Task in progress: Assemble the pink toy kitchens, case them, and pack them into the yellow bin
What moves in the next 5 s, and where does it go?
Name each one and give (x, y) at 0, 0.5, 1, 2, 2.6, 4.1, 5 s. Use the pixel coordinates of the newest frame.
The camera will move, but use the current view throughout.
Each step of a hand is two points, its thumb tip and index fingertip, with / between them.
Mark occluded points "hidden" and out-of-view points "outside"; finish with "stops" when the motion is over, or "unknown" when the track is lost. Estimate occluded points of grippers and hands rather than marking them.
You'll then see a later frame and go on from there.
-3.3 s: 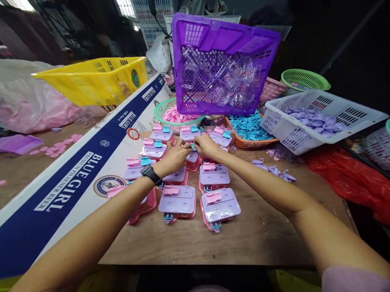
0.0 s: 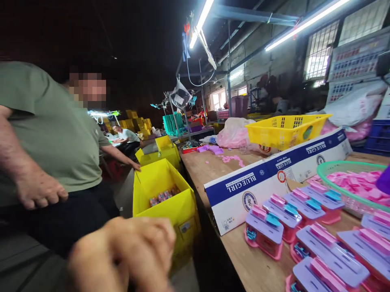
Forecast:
teal toy sink piece: hidden hidden hidden (375, 234) hidden (348, 241) (346, 245)

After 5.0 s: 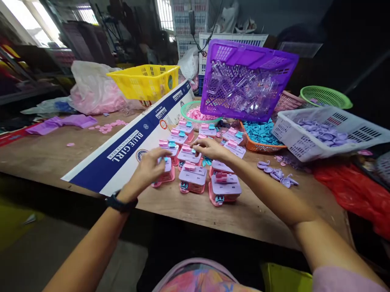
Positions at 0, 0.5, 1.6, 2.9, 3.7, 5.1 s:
teal toy sink piece: hidden (211, 164) (200, 167) (205, 166) stops
teal toy sink piece: hidden hidden hidden hidden (233, 163) (240, 146)
left hand: (166, 157)/(173, 154) (202, 164)/(208, 163) (169, 164)/(177, 155) (207, 170)/(212, 167) (230, 167)/(233, 168) (230, 144)/(239, 144)
right hand: (194, 148)/(190, 150) (200, 141)/(205, 155) (204, 166)/(205, 168) (221, 137)/(215, 148) (235, 151)/(235, 149) (242, 144)/(243, 146)

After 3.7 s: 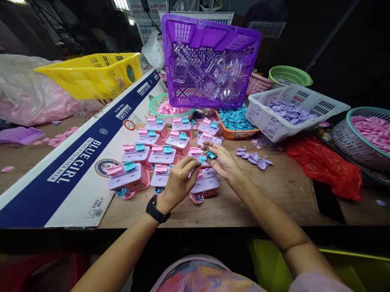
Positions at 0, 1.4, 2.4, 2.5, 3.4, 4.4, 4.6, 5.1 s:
teal toy sink piece: (202, 160) (213, 138) hidden hidden (213, 138) stops
teal toy sink piece: hidden hidden (224, 145) (220, 145) (207, 150) (206, 153) stops
left hand: (198, 165)/(201, 166) (202, 138)/(212, 136) (222, 151)/(222, 145) (217, 147)/(221, 147) (193, 160)/(208, 157) (190, 157)/(205, 154) (189, 156)/(201, 156) (193, 177)/(205, 169)
right hand: (204, 146)/(204, 144) (215, 136)/(216, 137) (222, 137)/(223, 133) (219, 135)/(217, 135) (206, 150)/(207, 154) (231, 127)/(230, 126) (234, 120)/(234, 122) (219, 166)/(222, 169)

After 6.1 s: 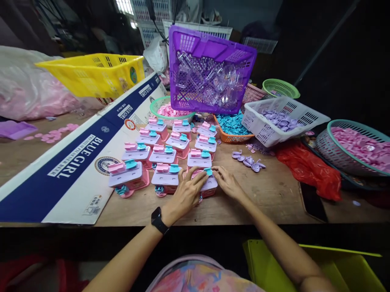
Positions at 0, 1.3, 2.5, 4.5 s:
teal toy sink piece: (208, 172) (202, 178) stops
small lavender toy part: hidden (219, 140) (149, 122) hidden
left hand: (195, 188)/(211, 177) (165, 178)/(176, 166) (141, 130)/(150, 130) (164, 140)/(169, 139)
right hand: (212, 173)/(210, 171) (219, 142)/(222, 145) (154, 128)/(152, 129) (158, 145)/(160, 144)

